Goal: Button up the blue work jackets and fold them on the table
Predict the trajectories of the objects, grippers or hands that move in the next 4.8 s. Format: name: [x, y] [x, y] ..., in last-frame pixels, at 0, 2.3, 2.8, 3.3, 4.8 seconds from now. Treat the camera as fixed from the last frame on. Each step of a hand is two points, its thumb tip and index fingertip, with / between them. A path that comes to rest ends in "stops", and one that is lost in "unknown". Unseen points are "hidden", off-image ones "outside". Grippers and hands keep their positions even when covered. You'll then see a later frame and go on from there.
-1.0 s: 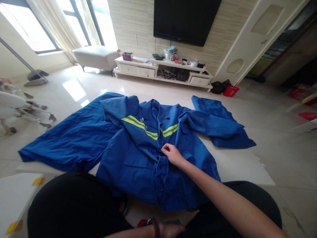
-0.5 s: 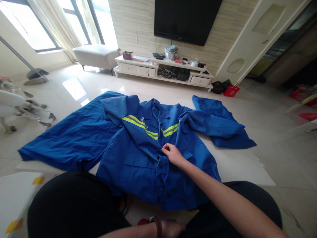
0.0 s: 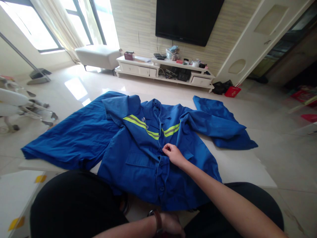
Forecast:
left hand: outside outside [186, 204]/[192, 209] [152, 147]/[154, 147] [157, 141]/[160, 134]
right hand: [162, 149]/[163, 151] [162, 149]/[164, 151] [164, 147]/[165, 148] [158, 132]/[162, 134] [166, 133]/[166, 127]

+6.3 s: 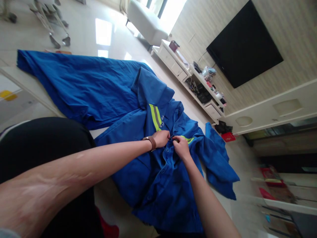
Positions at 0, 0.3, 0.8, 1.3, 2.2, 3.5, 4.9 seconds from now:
blue work jacket with yellow reflective stripes: [167, 151] [165, 152] [162, 151] [164, 150] [163, 150] [161, 150] [164, 151]

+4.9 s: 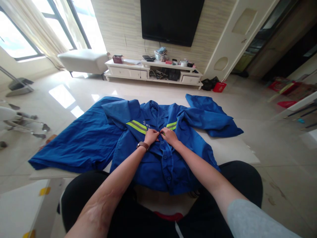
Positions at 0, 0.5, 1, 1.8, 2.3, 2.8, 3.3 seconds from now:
left hand: [159, 133]/[160, 136] [158, 134]/[159, 133] [159, 134]/[160, 134] [160, 135]/[160, 135] [162, 130]/[160, 133] [163, 129]/[160, 131] [159, 123]/[159, 127]
right hand: [161, 134]/[160, 133] [160, 134]/[159, 133] [161, 134]/[159, 133] [162, 134]/[161, 134] [163, 129]/[162, 129] [163, 126]/[163, 127] [162, 124]/[161, 125]

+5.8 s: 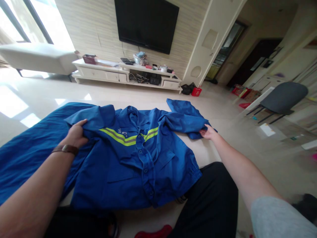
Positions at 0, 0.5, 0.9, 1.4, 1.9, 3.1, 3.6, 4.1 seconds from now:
left hand: [90, 119]/[96, 118] [41, 114]/[53, 112] unknown

